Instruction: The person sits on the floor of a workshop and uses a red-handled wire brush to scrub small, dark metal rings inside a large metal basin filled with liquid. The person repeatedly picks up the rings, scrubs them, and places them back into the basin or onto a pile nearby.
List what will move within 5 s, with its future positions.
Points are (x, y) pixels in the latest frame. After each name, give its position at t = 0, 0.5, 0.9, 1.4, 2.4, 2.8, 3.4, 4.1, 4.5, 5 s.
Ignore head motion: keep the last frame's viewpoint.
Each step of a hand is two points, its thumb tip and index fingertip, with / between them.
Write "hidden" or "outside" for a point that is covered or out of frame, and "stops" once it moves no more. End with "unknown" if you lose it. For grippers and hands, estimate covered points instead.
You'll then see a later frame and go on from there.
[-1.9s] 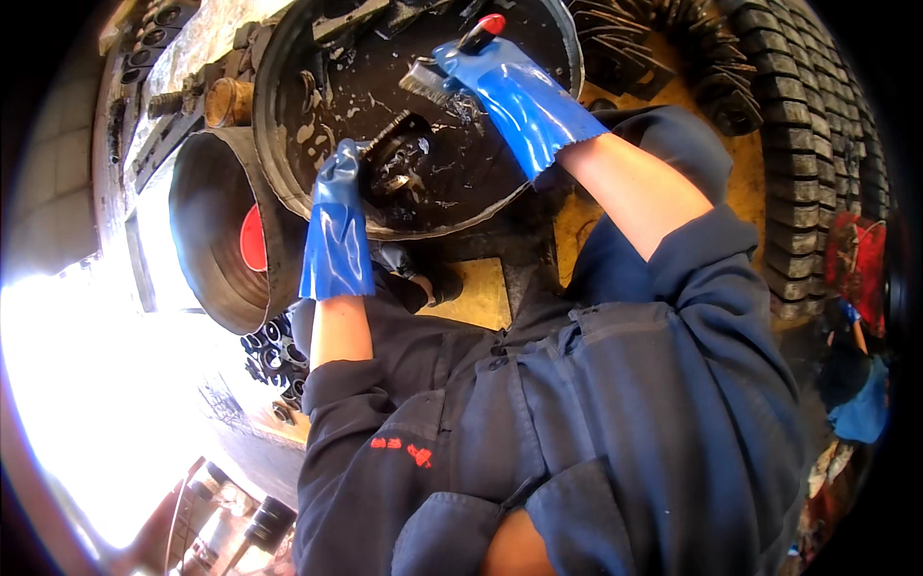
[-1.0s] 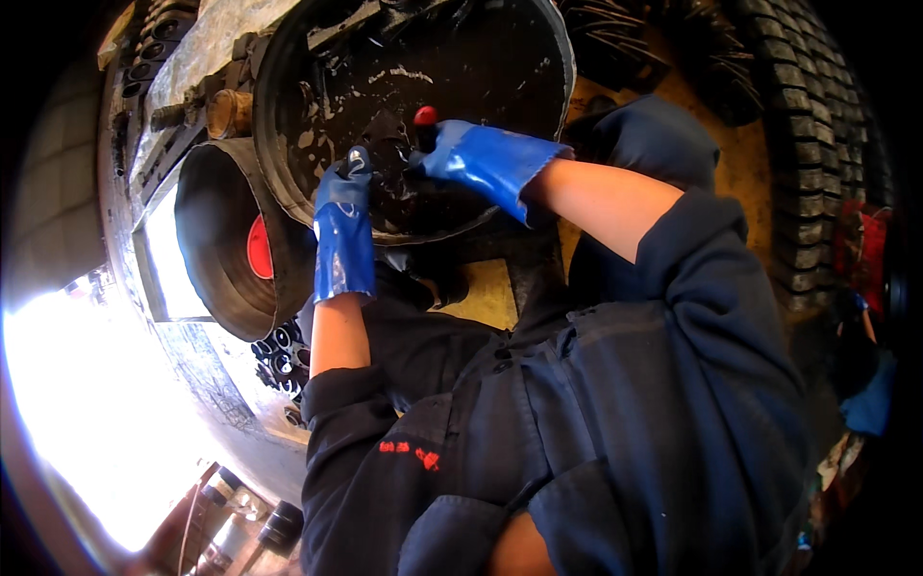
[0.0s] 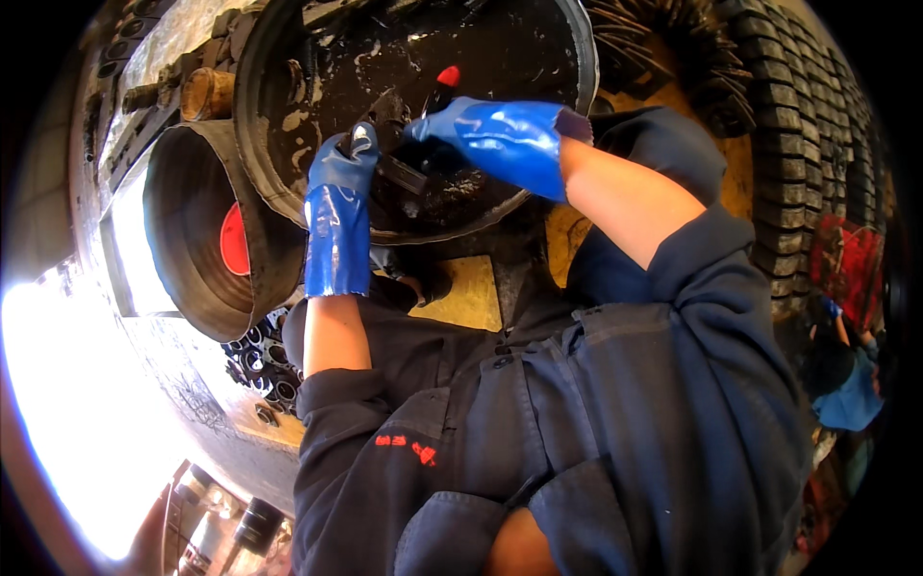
red-tipped scrub brush: (427, 122) (401, 153) (438, 100) (402, 132) (413, 130) (431, 104) (429, 83) (462, 66) (428, 81) (472, 62)
dark metal plate with ring collar: (387, 148) (387, 140) (370, 137) (374, 161) (376, 136) (396, 116) (381, 143) (405, 137) (383, 140) (382, 128)
left hand: (363, 127)/(348, 141) (380, 120)/(361, 127) (390, 134)/(362, 130) (358, 109)/(363, 125) (400, 99)/(408, 96) (407, 139)/(383, 131) (346, 132)/(356, 151) (375, 135)/(381, 142) (367, 142)/(364, 137) (364, 158)/(357, 147)
right hand: (403, 136)/(409, 137) (423, 153)/(418, 141) (416, 118)/(426, 127) (409, 139)/(408, 130) (435, 152)/(435, 143) (429, 136)/(439, 128) (427, 106)/(431, 98) (456, 94)/(465, 95) (422, 101)/(420, 105) (462, 72)/(470, 72)

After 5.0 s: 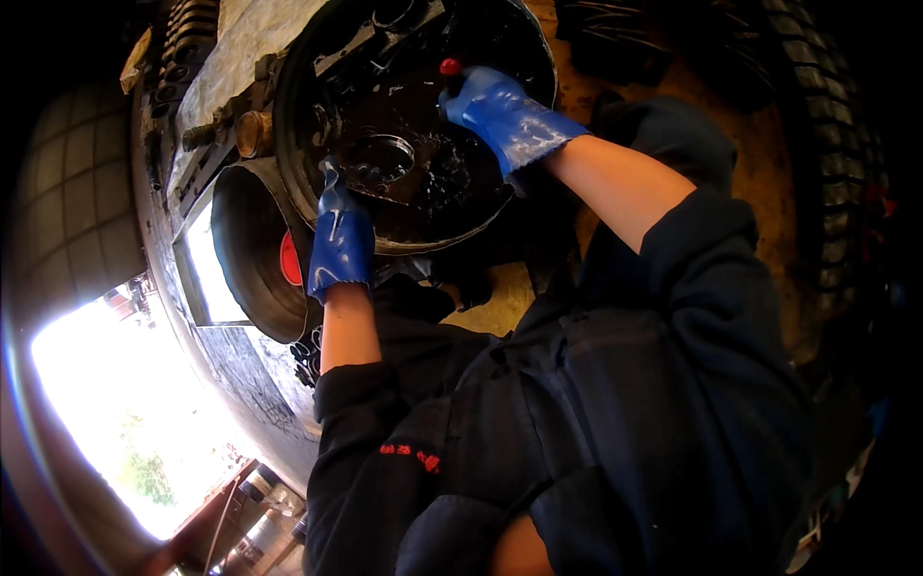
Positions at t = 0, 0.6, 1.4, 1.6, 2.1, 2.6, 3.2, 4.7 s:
red-tipped scrub brush: (451, 88) (440, 83) (396, 102) (423, 90) (409, 97) (433, 136) (407, 155) (430, 103)
dark metal plate with ring collar: (376, 161) (394, 167) (406, 155) (396, 155) (388, 164) (380, 167) (398, 168) (404, 115)
left hand: (363, 188)/(361, 179) (378, 175)/(377, 165) (401, 174)/(390, 163) (397, 173)/(385, 164) (373, 166)/(379, 168) (362, 161)/(377, 174) (371, 143)/(369, 164) (429, 139)/(409, 124)
right hand: (442, 99)/(455, 96) (426, 96)/(436, 103) (385, 101)/(397, 113) (403, 99)/(419, 106) (421, 109)/(408, 105) (427, 141)/(436, 151) (418, 158)/(420, 147) (443, 135)/(450, 127)

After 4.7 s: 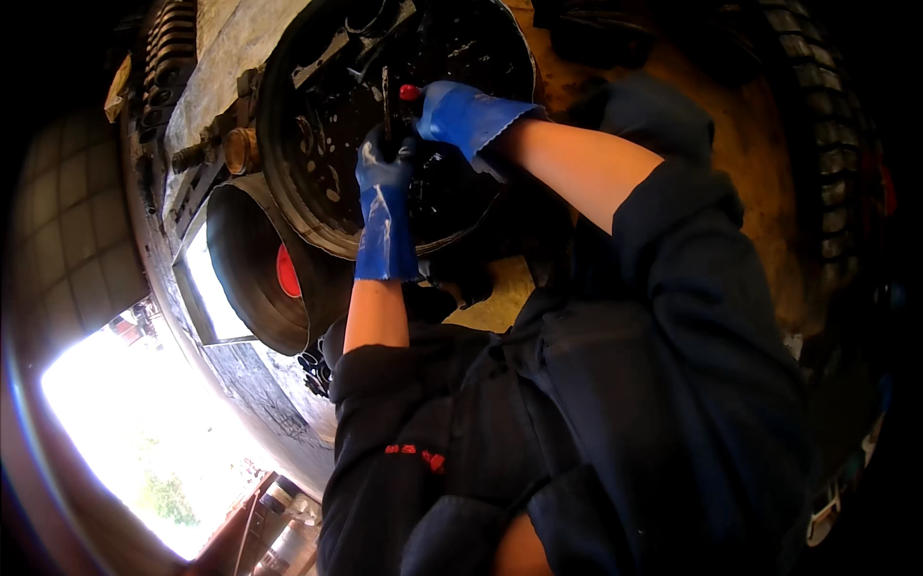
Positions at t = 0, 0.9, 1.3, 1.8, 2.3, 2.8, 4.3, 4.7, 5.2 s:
red-tipped scrub brush: (414, 104) (414, 94) (403, 134) (393, 125) (402, 132) (403, 106) (439, 132) (402, 121) (440, 124)
dark metal plate with ring collar: (389, 118) (398, 175) (404, 176) (399, 182) (394, 182) (389, 169) (378, 176) (371, 186) (383, 174)
left hand: (416, 140)/(395, 126) (369, 147)/(380, 166) (377, 155)/(381, 177) (371, 155)/(374, 173) (372, 155)/(379, 173) (368, 175)/(381, 166) (348, 190)/(383, 186) (358, 203)/(371, 214) (379, 210)/(377, 193)
right hand: (430, 134)/(436, 126) (422, 117)/(428, 103) (407, 156)/(398, 143) (404, 147)/(405, 143) (425, 161)/(432, 154) (403, 150)/(399, 139) (428, 155)/(444, 156) (407, 144)/(408, 146) (445, 172)/(444, 168)

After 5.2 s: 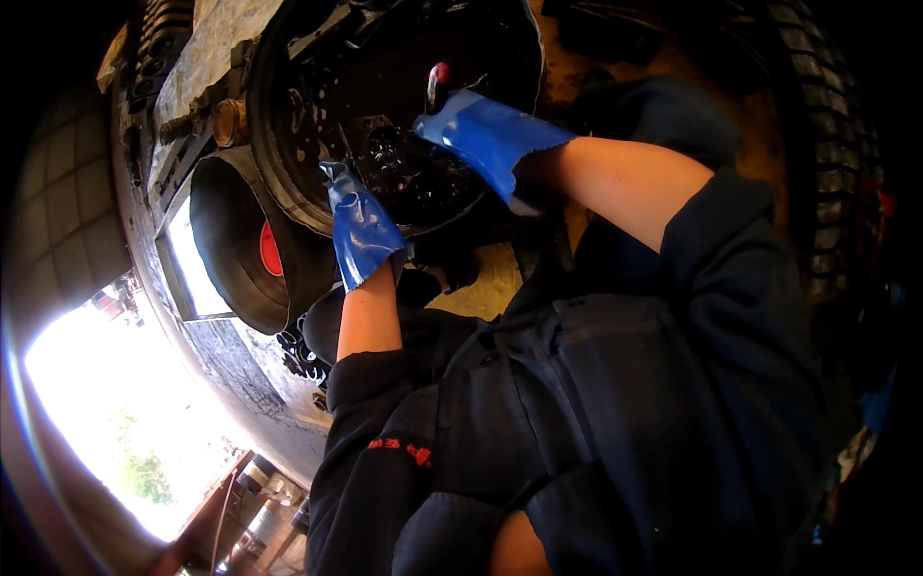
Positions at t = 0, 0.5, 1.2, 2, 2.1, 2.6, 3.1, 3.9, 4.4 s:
red-tipped scrub brush: (434, 104) (425, 108) (391, 76) (442, 146) (451, 163) (455, 137) hidden hidden hidden
dark metal plate with ring collar: (371, 153) (375, 155) (370, 172) (374, 204) (378, 211) (390, 149) hidden hidden hidden
left hand: (364, 190)/(363, 172) (357, 167)/(374, 161) (305, 189)/(323, 169) (330, 215)/(352, 202) (347, 206)/(360, 198) (395, 168)/(380, 172) (464, 188)/(442, 174) (463, 214)/(455, 214) (461, 206)/(455, 201)
right hand: (436, 153)/(435, 149) (419, 138)/(436, 137) (375, 95)/(383, 102) (447, 141)/(433, 127) (455, 148)/(437, 132) (456, 138)/(455, 125) (476, 119)/(479, 108) (480, 110)/(486, 102) (484, 117)/(487, 104)

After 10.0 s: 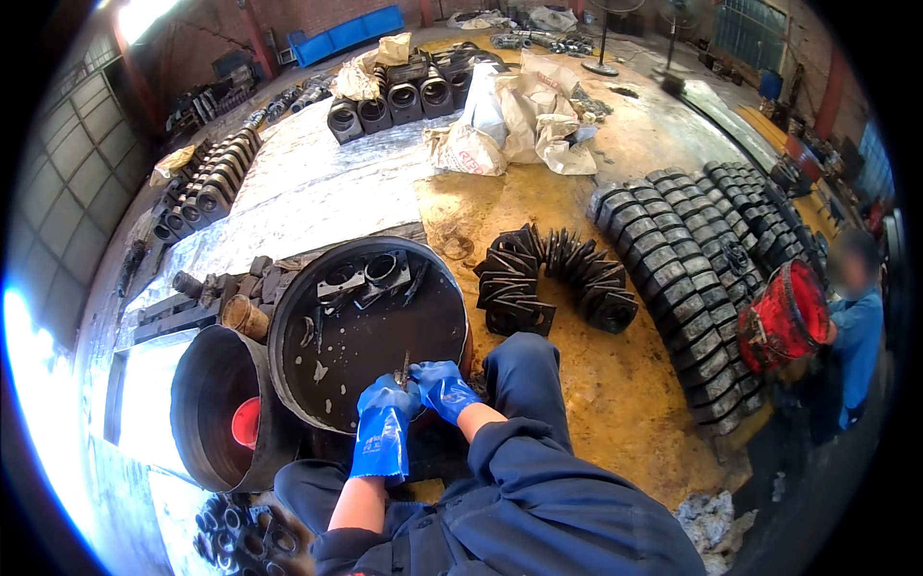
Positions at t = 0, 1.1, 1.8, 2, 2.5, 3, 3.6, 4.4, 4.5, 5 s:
red-tipped scrub brush: hidden hidden hidden hidden hidden hidden hidden (425, 365) (425, 366) (405, 368)
dark metal plate with ring collar: (404, 370) (405, 369) (405, 369) (404, 369) (403, 371) (406, 372) (320, 485) outside (245, 554) (245, 554)
left hand: (411, 383)/(388, 389) (412, 384)/(390, 391) (412, 382)/(389, 390) (412, 383)/(389, 390) (412, 383)/(390, 389) (415, 387)/(389, 390) (415, 377)/(407, 378) (270, 575)/(276, 574) outside outside
right hand: (409, 384)/(413, 374) (412, 382)/(413, 374) (410, 383)/(415, 377) (410, 382)/(413, 375) (409, 381)/(415, 375) (414, 383)/(417, 375) (427, 373)/(431, 364) (420, 372)/(419, 362) (420, 372)/(419, 362) (407, 374)/(411, 369)

